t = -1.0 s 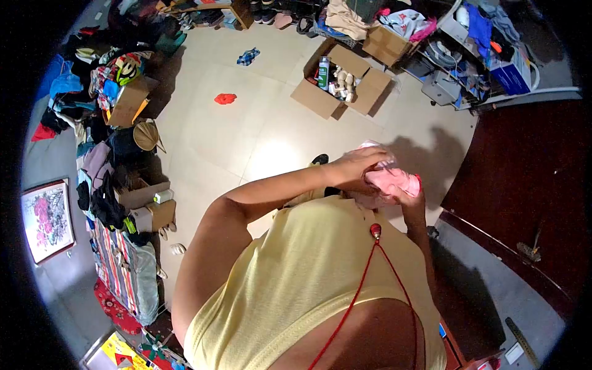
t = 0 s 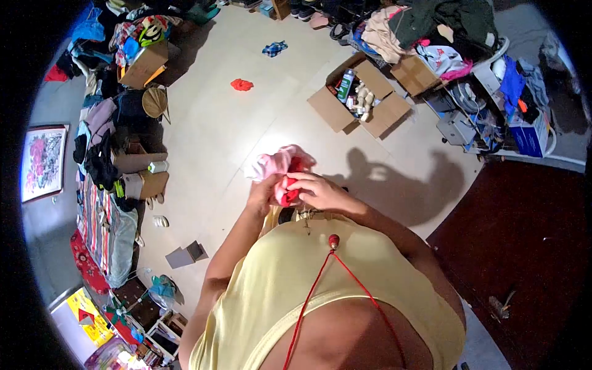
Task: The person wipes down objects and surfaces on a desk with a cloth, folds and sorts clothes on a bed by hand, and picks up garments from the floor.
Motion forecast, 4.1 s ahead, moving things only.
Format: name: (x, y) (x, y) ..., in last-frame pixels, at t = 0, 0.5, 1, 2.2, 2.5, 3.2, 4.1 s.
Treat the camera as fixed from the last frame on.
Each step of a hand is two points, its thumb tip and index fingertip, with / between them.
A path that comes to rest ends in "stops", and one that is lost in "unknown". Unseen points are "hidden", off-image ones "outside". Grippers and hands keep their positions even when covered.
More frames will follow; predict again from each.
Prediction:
pink and red clothes bundle: (282, 173) (195, 151) (207, 105) (233, 114) (233, 114) (211, 97) (183, 183)
blue plaid garment: (274, 48) (274, 48) (274, 48) (267, 66) (242, 90) (239, 73) (220, 172)
left hand: (278, 176)/(279, 170) (194, 154)/(188, 149) (213, 108)/(205, 106) (235, 109)/(231, 115) (233, 111)/(230, 117) (214, 85)/(213, 95) (192, 150)/(173, 184)
right hand: (301, 197)/(291, 187) (274, 116)/(270, 111) (258, 65)/(254, 62) (257, 71)/(254, 73) (243, 82)/(241, 84) (238, 70)/(238, 69) (190, 161)/(201, 168)

